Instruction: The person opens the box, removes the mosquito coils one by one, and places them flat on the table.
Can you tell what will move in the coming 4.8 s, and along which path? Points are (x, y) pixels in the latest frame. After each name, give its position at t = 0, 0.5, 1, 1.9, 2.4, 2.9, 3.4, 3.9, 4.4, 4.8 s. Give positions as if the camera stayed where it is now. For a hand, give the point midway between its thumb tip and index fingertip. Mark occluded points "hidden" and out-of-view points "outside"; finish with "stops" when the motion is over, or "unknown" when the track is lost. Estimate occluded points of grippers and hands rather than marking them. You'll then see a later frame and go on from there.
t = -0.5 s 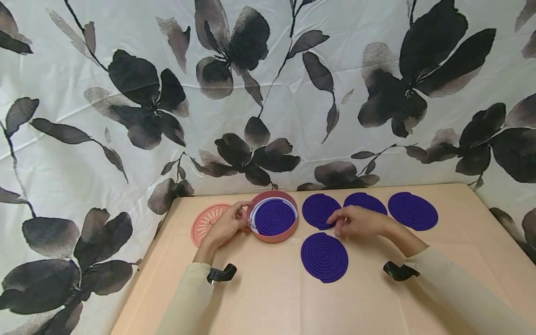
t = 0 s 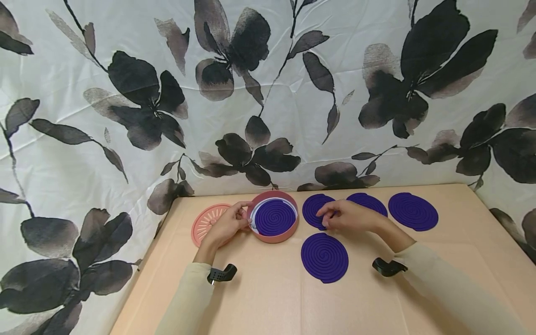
purple mosquito coil: (275, 218) (275, 218) (275, 218) (275, 218) (272, 224) (270, 229) (270, 224) stops
left hand: (250, 214) (248, 218) (247, 220) (249, 216) (248, 218) (244, 223) (246, 221) (248, 218) (247, 220) (245, 222)
right hand: (322, 222) (305, 221) (291, 218) (279, 209) (273, 211) (269, 215) (272, 209) (278, 212) stops

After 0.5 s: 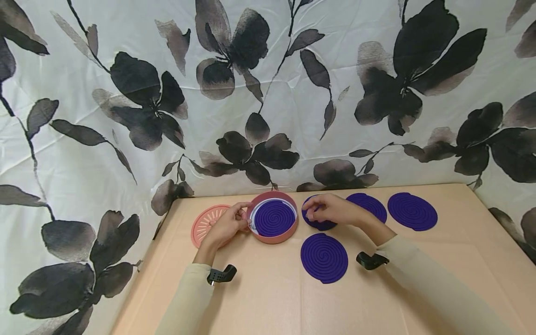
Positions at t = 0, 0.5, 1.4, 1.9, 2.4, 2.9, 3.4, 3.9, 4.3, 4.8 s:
right hand: (306, 214) (293, 211) (280, 204) (274, 206) (271, 210) (274, 204) (280, 206) (281, 207) (281, 208) (286, 205)

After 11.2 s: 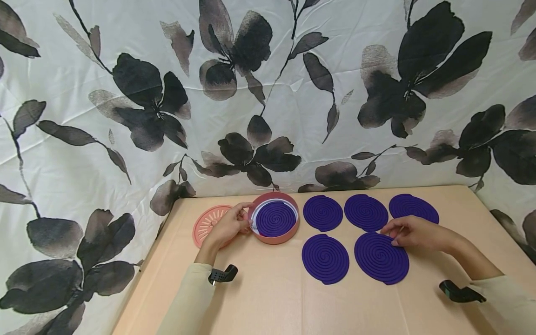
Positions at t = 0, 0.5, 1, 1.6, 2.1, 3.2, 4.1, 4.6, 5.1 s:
purple mosquito coil: (382, 258) (381, 260) (378, 262) (376, 267) stops
right hand: (387, 241) (389, 242) (390, 242) (382, 234) (367, 224) (324, 217) (298, 209) (288, 206) (277, 209)

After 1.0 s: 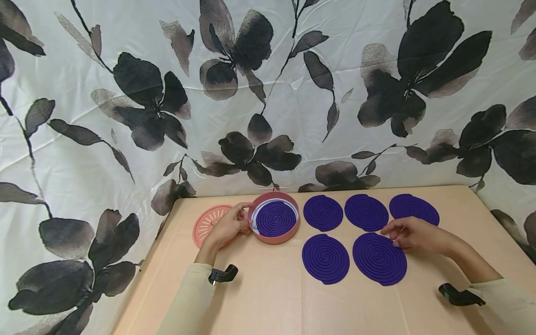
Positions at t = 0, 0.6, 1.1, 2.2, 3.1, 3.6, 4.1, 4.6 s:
right hand: (390, 241) (383, 233) (367, 223) (324, 216) (299, 208) (288, 205) (278, 208) (271, 211)

